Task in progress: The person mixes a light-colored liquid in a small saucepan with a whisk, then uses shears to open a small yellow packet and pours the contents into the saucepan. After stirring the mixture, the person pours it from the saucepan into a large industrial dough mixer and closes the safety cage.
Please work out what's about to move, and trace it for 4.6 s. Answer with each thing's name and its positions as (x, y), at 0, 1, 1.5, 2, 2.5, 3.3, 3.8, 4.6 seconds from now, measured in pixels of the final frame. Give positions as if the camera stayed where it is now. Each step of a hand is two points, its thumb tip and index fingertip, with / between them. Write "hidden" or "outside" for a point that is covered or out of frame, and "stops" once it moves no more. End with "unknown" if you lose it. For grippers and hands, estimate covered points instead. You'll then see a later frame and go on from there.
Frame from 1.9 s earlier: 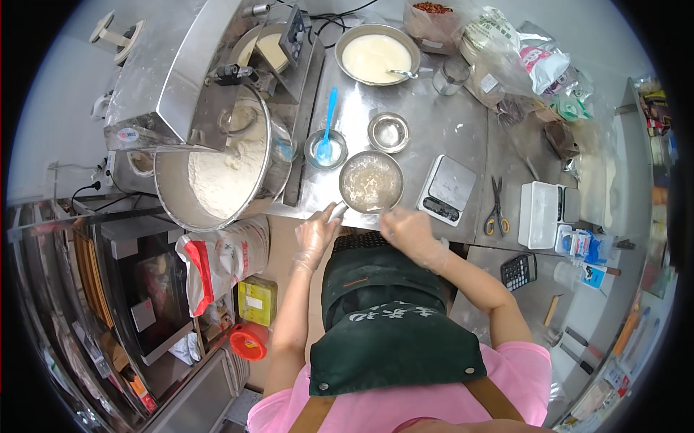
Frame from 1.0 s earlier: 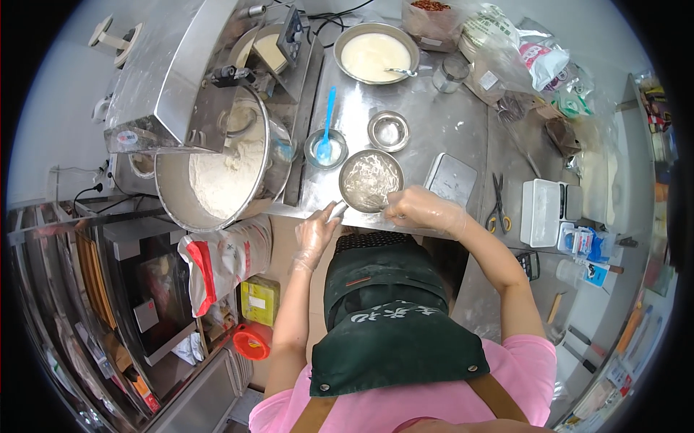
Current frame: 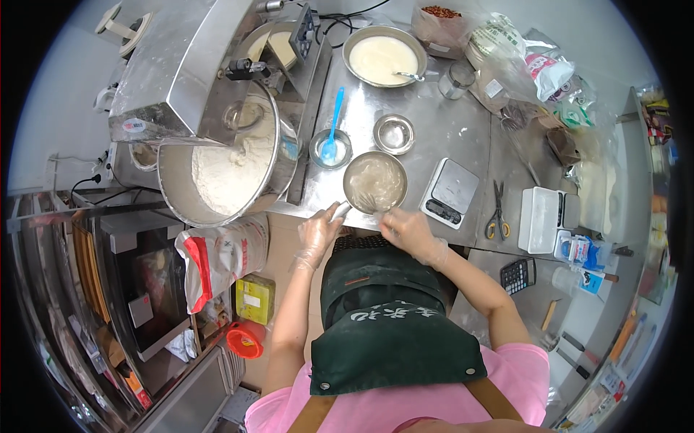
metal wire whisk: (375, 210) (390, 177) (380, 196) (377, 207) (386, 190) (377, 189) (395, 182) (368, 208)
right hand: (384, 223)/(385, 217) (408, 185)/(403, 184) (389, 221)/(388, 215) (385, 220)/(386, 215) (396, 199)/(394, 192) (379, 214)/(382, 211) (406, 197)/(404, 192) (378, 219)/(379, 216)

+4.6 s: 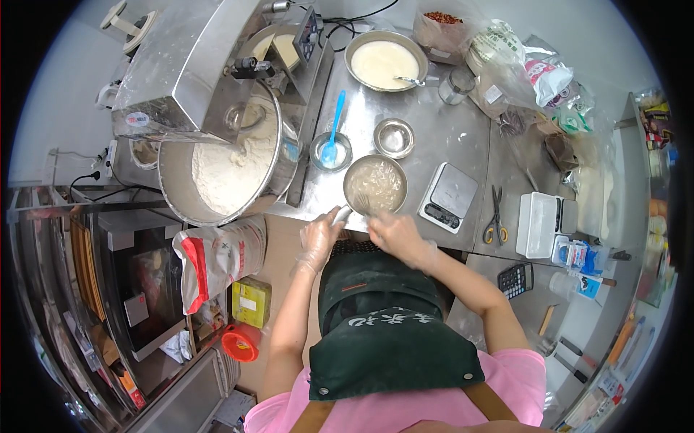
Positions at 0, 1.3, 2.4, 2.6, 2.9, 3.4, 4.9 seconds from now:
metal wire whisk: (367, 211) (389, 188) (410, 194) (411, 200) (411, 207) (407, 202) (393, 196)
left hand: (343, 223)/(338, 207) (342, 224)/(338, 209) (351, 218)/(346, 203) (352, 220)/(347, 204) (353, 221)/(349, 205) (349, 224)/(346, 206) (366, 237)/(370, 233)
right hand: (376, 222)/(378, 219) (386, 211)/(390, 209) (425, 193)/(423, 187) (426, 203)/(423, 196) (424, 214)/(422, 206) (418, 214)/(413, 207) (420, 191)/(414, 191)

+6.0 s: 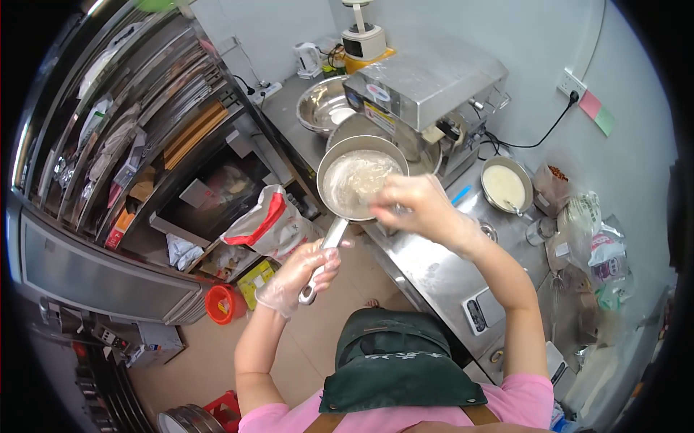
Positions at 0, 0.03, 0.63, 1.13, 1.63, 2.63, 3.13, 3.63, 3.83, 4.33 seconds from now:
small steel saucepan: (362, 178) (357, 173) (326, 157) (322, 158) (324, 157) (326, 158) (326, 157) (317, 154) (318, 149) (325, 143)
metal wire whisk: (380, 202) (373, 193) (342, 158) (334, 169) (341, 149) (350, 146) (324, 158) (349, 164) (352, 157) (369, 144)
left hand: (337, 255)/(348, 251) (332, 247)/(344, 244) (298, 201)/(311, 205) (296, 208)/(313, 209) (298, 210)/(313, 211) (299, 213)/(314, 212) (300, 211)/(314, 212) (292, 205)/(303, 205) (289, 195)/(299, 198) (291, 182)/(299, 186)
right hand: (387, 212)/(390, 209) (378, 198)/(380, 195) (348, 157)/(351, 157) (338, 162)/(341, 161) (336, 154)/(339, 153) (355, 145)/(357, 149) (329, 159)/(330, 154) (361, 148)/(362, 153) (364, 146)/(363, 151) (382, 143)/(380, 146)

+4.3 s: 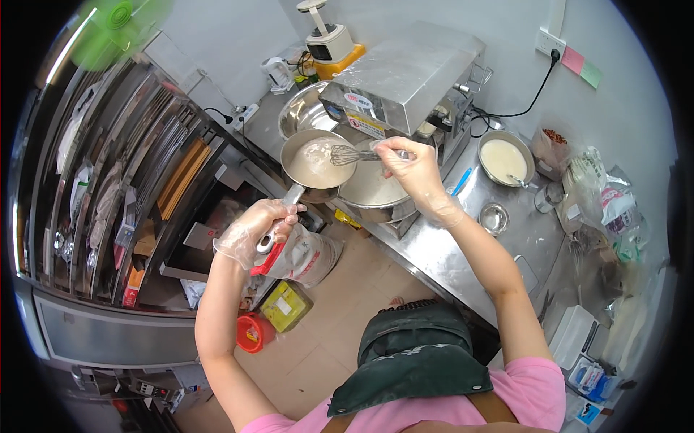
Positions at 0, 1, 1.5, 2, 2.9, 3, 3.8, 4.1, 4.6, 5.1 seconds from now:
small steel saucepan: (319, 162) (320, 136) (324, 125) (335, 147) (356, 166) (356, 167) (352, 167) stops
metal wire whisk: (364, 155) (407, 187) (406, 188) (400, 186) (390, 199) (388, 199) (389, 196) (388, 193) (365, 182) (373, 175)
left hand: (294, 210)/(302, 212) (297, 180)/(300, 183) (298, 172)/(298, 179) (301, 205)/(297, 211) (320, 243)/(309, 231) (321, 242)/(307, 229) (306, 236)/(298, 221) (301, 236)/(295, 220) stops
right hand: (378, 152)/(376, 155) (439, 189)/(432, 188) (437, 190)/(431, 189) (433, 190)/(426, 189) (406, 226)/(409, 215) (404, 230)/(406, 218) (406, 227)/(408, 214) (407, 211)/(408, 198) (381, 175)/(376, 176) (391, 174)/(386, 174)

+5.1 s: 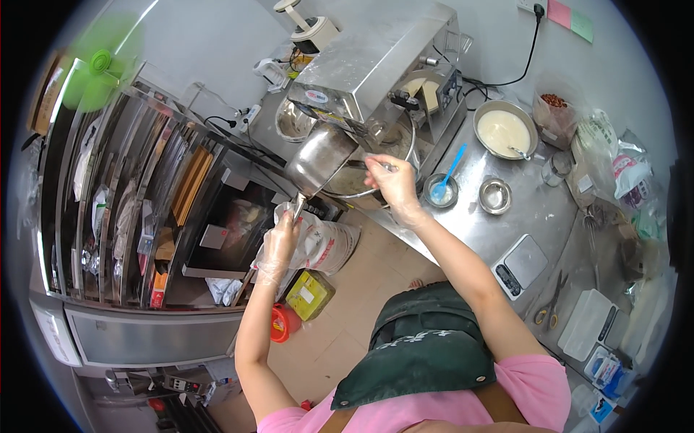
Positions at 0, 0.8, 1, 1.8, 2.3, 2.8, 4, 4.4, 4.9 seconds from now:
small steel saucepan: (321, 159) (322, 159) (319, 158) (400, 229) (542, 210) (554, 203) stops
metal wire whisk: (361, 162) (359, 188) (360, 182) (424, 234) (560, 211) stops
wire mixer safety cage: (458, 47) (458, 47) (458, 47) (458, 47) (458, 47) (458, 47) (323, 126) (354, 159) (353, 169)
left hand: (298, 224)/(291, 211) (301, 224)/(296, 208) (302, 226)/(295, 210) (371, 300)/(378, 296) (517, 246)/(512, 252) (515, 226)/(512, 211) (263, 135)/(279, 133) (316, 186)/(313, 179) (315, 195)/(299, 185)
right hand: (369, 161)/(365, 161) (364, 189)/(364, 183) (366, 185)/(366, 178) (445, 254)/(448, 225) (552, 301)/(563, 287) (541, 152)/(537, 147) (393, 150)/(394, 136) (424, 103)/(422, 113) (427, 112)/(429, 112)

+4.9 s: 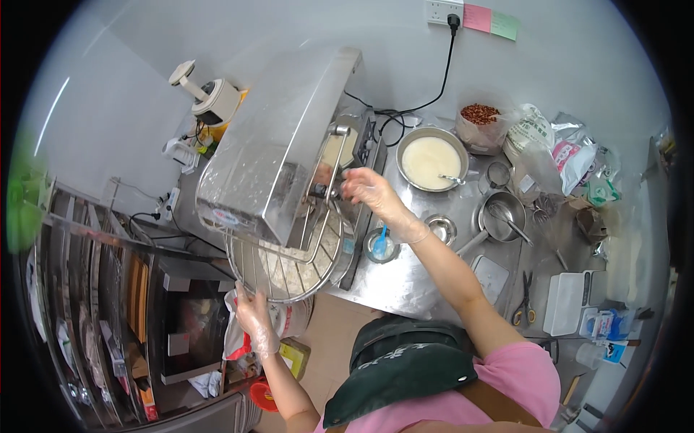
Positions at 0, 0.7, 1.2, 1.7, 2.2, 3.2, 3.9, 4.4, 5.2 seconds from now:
left hand: (259, 293)/(239, 285) (256, 297)/(235, 287) (253, 305)/(231, 287) (234, 170)/(207, 143) (241, 170)/(222, 140) (236, 165)/(219, 148) stops
right hand: (348, 183)/(350, 177) (365, 175)/(372, 165) (363, 176)/(369, 162) (363, 174)/(368, 163) (365, 172)/(368, 162) (371, 175)/(370, 169) (370, 169)/(369, 165) (370, 170)/(370, 165) (374, 154)/(377, 139)

